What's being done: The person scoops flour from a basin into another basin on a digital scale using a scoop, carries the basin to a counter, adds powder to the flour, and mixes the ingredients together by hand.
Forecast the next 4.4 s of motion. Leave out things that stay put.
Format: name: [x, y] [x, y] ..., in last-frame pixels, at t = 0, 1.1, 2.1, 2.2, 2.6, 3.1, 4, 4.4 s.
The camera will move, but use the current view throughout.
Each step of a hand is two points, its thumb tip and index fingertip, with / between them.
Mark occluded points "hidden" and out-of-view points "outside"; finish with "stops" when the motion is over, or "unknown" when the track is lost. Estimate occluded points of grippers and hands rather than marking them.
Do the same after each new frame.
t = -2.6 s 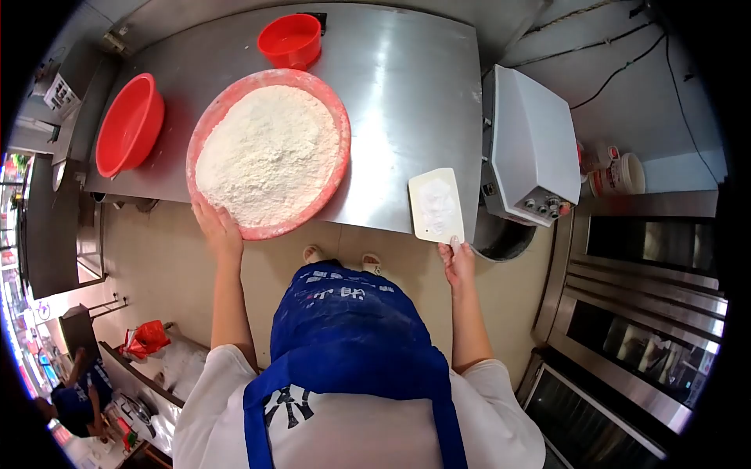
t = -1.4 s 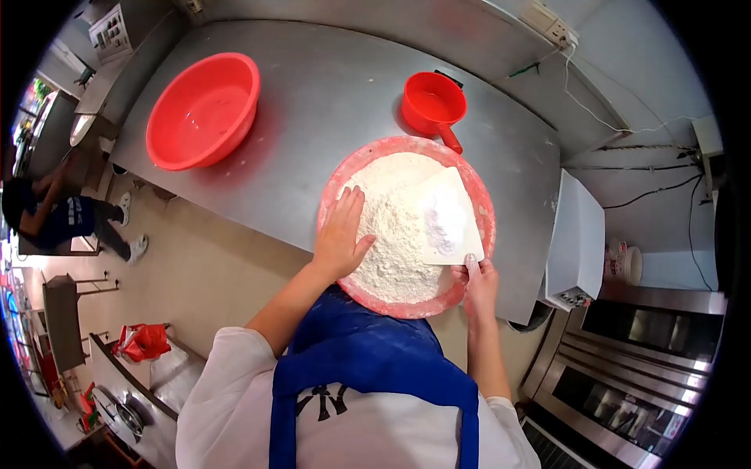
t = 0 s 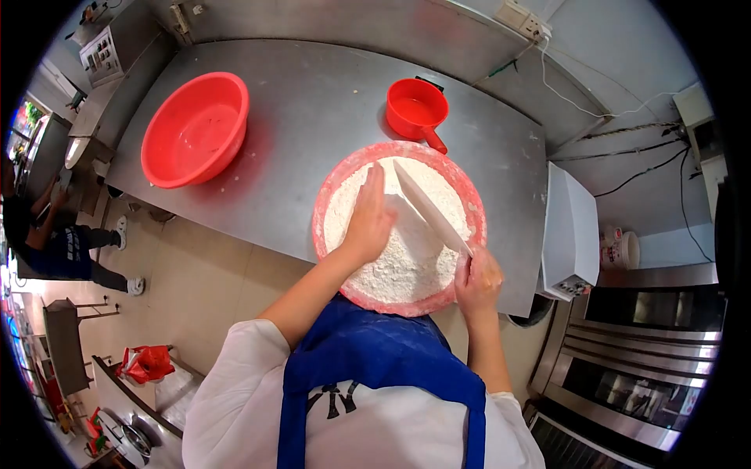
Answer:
white plastic dough scraper: [432, 209] [510, 213] [506, 246] stops
left hand: [390, 201]/[378, 168] [411, 258]/[405, 213] [396, 269]/[384, 227] [402, 262]/[389, 221] [402, 233]/[391, 198] [415, 290]/[413, 247] [423, 291]/[416, 259] [401, 290]/[394, 262]
right hand: [467, 256]/[468, 247] [521, 248]/[517, 248] [458, 258]/[460, 235] [428, 277]/[419, 253] [417, 256]/[408, 230] [403, 226]/[393, 211] [385, 215]/[385, 213] [424, 249]/[418, 244]

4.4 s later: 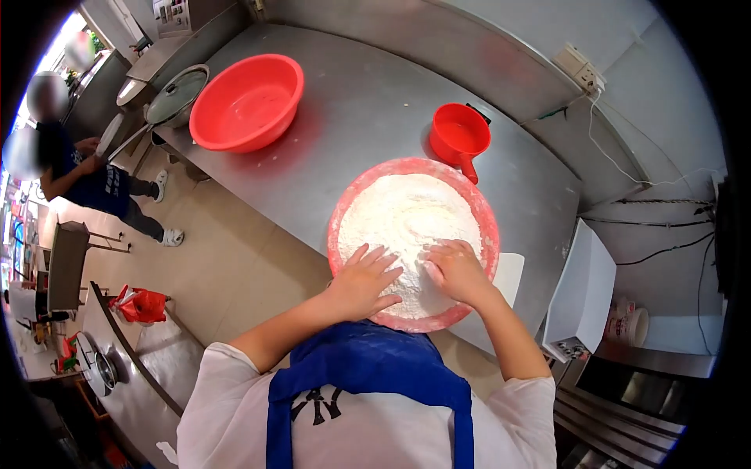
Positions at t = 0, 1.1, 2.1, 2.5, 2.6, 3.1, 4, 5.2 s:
left hand: [398, 298]/[400, 270] [401, 288]/[405, 267] [404, 301]/[412, 266] [405, 317]/[415, 292] [407, 324]/[418, 300] [415, 280]/[412, 252] [417, 306]/[418, 270] [412, 281]/[416, 256]
right hand: [431, 265]/[427, 260] [432, 264]/[426, 265] [439, 315]/[436, 300] [434, 260]/[423, 255] [432, 249]/[423, 245] [446, 277]/[444, 276] [413, 232]/[409, 226] [445, 249]/[435, 236]

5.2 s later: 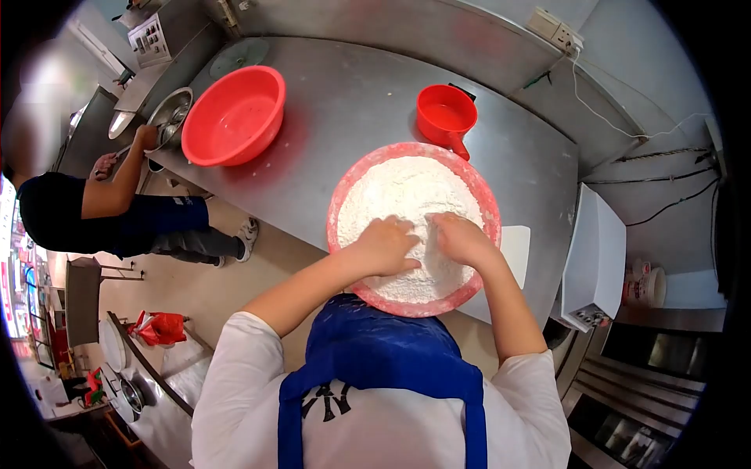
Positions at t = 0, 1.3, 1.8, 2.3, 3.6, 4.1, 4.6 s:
left hand: [416, 266]/[417, 242] [418, 193]/[443, 205] [457, 229]/[458, 213] [362, 191]/[363, 190] [430, 220]/[432, 198] [431, 303]/[421, 268] [455, 371]/[446, 348]
right hand: [445, 231]/[434, 219] [442, 243]/[429, 222] [448, 236]/[441, 211] [462, 248]/[461, 226] [450, 202]/[432, 195] [418, 284]/[390, 267] [450, 305]/[431, 289]

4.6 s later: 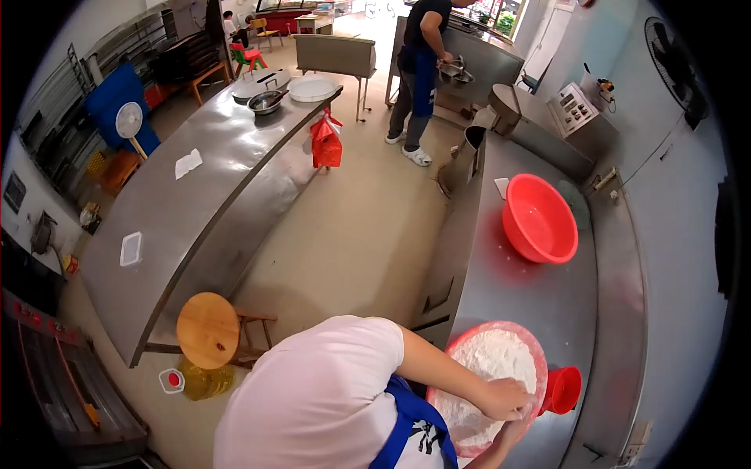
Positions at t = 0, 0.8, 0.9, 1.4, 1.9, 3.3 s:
left hand: [512, 418]/[524, 404] [498, 390]/[502, 386] [509, 384]/[515, 378] [523, 394]/[522, 401] [386, 449]/[392, 437] [79, 440]/[83, 441]
right hand: [523, 403]/[522, 390] [515, 389]/[520, 376] [524, 388]/[520, 375] [511, 400]/[519, 385] [482, 442]/[498, 428] [54, 373]/[56, 373]

